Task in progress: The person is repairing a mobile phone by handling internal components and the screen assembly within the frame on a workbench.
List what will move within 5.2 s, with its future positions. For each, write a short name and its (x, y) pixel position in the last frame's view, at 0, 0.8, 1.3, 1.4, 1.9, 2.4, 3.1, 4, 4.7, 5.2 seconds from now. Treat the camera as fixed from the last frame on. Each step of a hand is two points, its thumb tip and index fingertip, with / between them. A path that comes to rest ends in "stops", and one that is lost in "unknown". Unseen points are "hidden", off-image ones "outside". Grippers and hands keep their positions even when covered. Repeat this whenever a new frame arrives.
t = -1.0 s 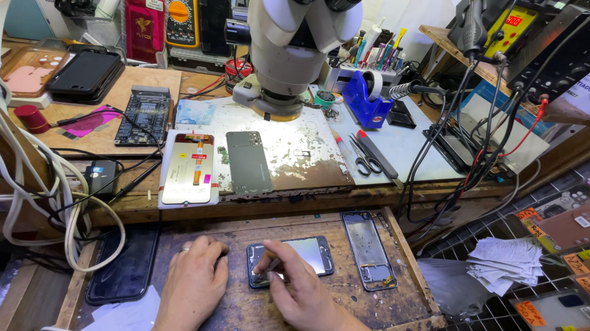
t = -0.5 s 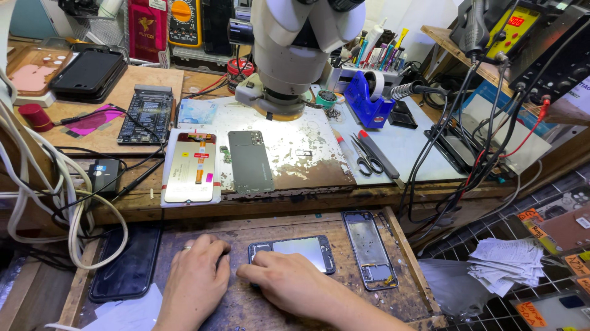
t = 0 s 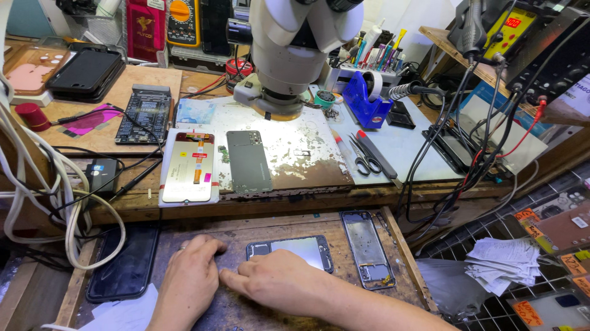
metal tweezers: hidden hidden hidden hidden hidden hidden (377, 229) (354, 225) (349, 228) (353, 225)
left hand: (211, 259)/(221, 249) (209, 262)/(221, 248) (210, 262)/(221, 249) (209, 262)/(221, 249) (210, 262)/(221, 248) (211, 262)/(222, 250) (214, 260)/(224, 249) (217, 258)/(225, 245) (223, 259)/(225, 244) (223, 260)/(224, 247)
right hand: (250, 290)/(232, 277) (250, 289)/(243, 281) (248, 290)/(244, 280) (249, 291)/(245, 280) (246, 290)/(242, 280) (251, 292)/(245, 280) (374, 235)/(371, 223) (359, 218)/(365, 202) (349, 222)/(354, 208) (355, 222)/(362, 208)

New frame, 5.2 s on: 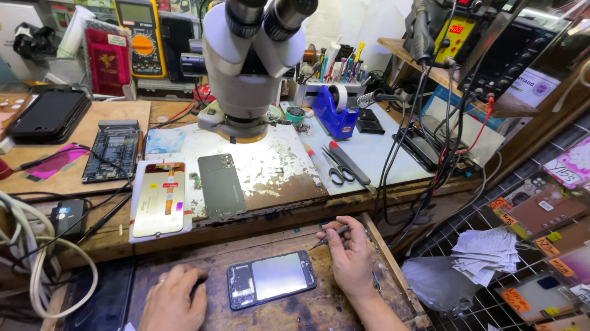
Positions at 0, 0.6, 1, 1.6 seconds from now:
metal tweezers: (329, 237) (328, 240) (338, 253) (365, 238)
left hand: (204, 288)/(205, 274) (232, 302)/(216, 262) (237, 315)/(227, 261) (235, 314)/(226, 262)
right hand: (331, 234)/(336, 219) (331, 240)/(338, 220) (341, 255)/(349, 238) (363, 237)/(368, 219)

